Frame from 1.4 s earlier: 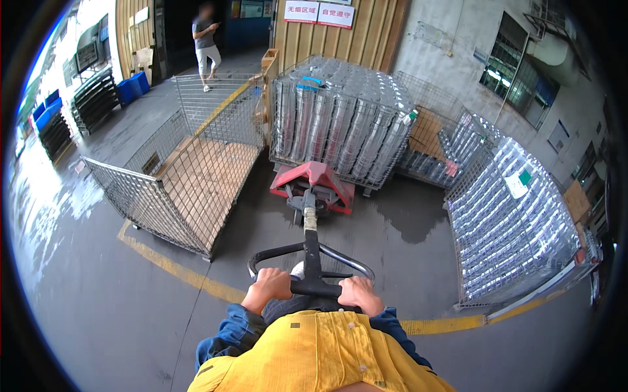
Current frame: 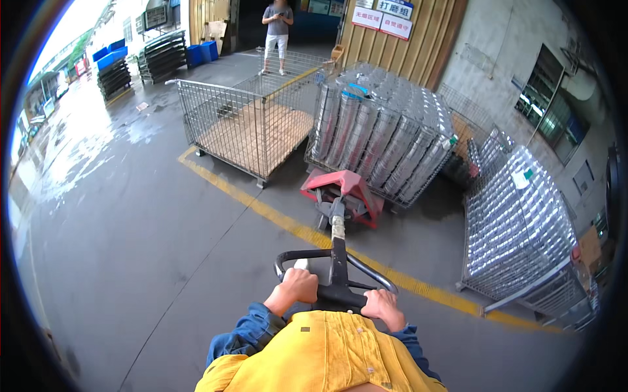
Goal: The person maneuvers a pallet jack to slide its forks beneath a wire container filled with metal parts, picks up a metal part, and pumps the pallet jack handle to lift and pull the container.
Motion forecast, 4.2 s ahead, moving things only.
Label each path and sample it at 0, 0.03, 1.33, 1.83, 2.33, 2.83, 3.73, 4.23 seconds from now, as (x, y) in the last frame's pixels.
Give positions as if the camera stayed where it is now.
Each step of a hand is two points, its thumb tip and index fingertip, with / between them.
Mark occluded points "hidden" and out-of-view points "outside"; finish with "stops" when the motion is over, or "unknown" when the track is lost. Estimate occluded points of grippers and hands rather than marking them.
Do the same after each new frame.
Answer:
red pallet jack with black handle: (339, 209) (337, 211) (276, 376) (266, 388) outside outside outside hidden
wire container filled with metal parts: (379, 135) (380, 137) (337, 316) (320, 342) outside outside hidden hidden
left hand: (311, 290)/(306, 284) (311, 298)/(306, 291) outside outside outside outside outside unknown
right hand: (367, 304)/(366, 298) (368, 310)/(365, 304) outside outside outside outside unknown

